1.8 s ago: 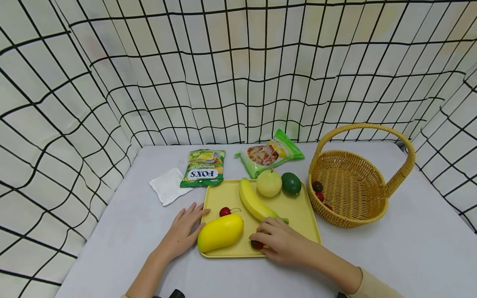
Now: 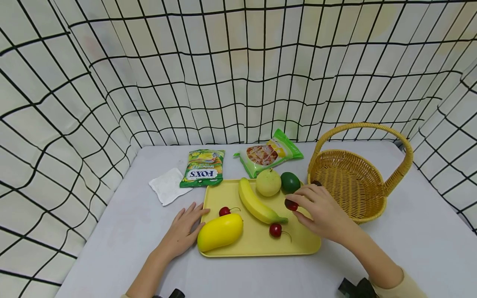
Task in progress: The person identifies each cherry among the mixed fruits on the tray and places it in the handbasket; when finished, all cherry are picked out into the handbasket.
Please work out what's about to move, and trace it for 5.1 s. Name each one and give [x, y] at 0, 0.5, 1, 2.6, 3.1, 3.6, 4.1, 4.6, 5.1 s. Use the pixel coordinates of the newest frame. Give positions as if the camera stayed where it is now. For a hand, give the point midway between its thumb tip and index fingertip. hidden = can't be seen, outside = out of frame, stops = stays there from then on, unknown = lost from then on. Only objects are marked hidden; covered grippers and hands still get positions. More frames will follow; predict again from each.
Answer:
dark red cherry: [291, 204] [306, 192] [318, 186] [327, 189] stops
right hand: [281, 206] [296, 193] [308, 187] [316, 188] [316, 189] [314, 188] [308, 184] [290, 184] [260, 196]

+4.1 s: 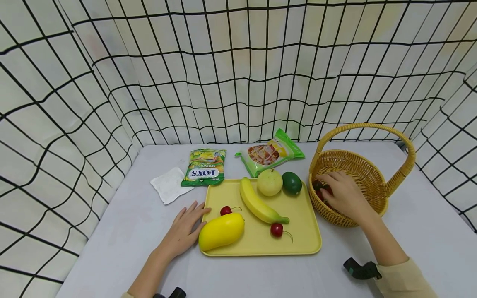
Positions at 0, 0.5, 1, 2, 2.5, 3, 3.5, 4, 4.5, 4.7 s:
red cherry: [226, 211] [226, 211] [226, 211] [226, 211] [226, 211] [228, 211] [230, 211] [230, 204] [235, 200] [241, 198]
right hand: [309, 184] [292, 184] [261, 195] [224, 208] [218, 211] [219, 212] [220, 211] [219, 206] [225, 202] [230, 200]

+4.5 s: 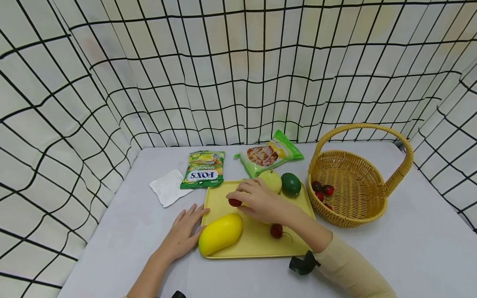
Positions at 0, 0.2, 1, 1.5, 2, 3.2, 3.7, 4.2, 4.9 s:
red cherry: [235, 201] [240, 200] [279, 190] [305, 186] [324, 186] [329, 193] stops
right hand: [225, 204] [230, 202] [267, 192] [293, 187] [312, 186] [316, 193] [316, 194] [316, 191] [305, 191]

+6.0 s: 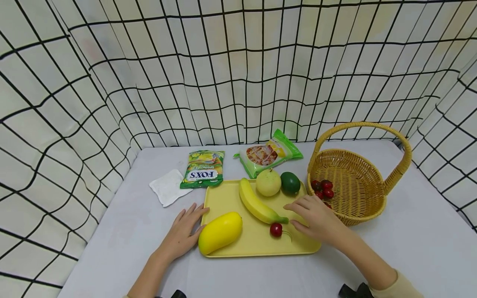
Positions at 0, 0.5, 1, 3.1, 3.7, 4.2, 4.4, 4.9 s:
red cherry: [276, 230] [276, 230] [276, 230] [277, 237] [278, 234] [284, 224] [288, 218] [299, 207]
right hand: [279, 215] [273, 224] [270, 229] [266, 238] [267, 235] [274, 225] [279, 220] [288, 210]

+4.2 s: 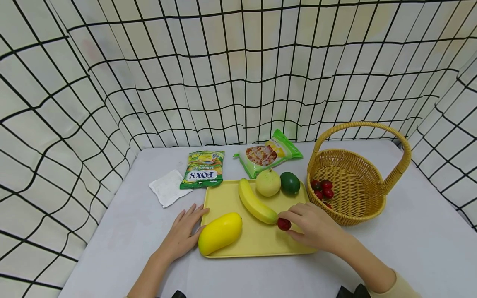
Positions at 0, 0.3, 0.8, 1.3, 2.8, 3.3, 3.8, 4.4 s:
red cherry: [284, 223] [288, 218] [298, 207] [307, 199] [327, 191] [327, 194] [327, 195] hidden
right hand: [274, 225] [278, 220] [288, 210] [297, 201] [318, 192] [317, 195] [317, 196] unknown

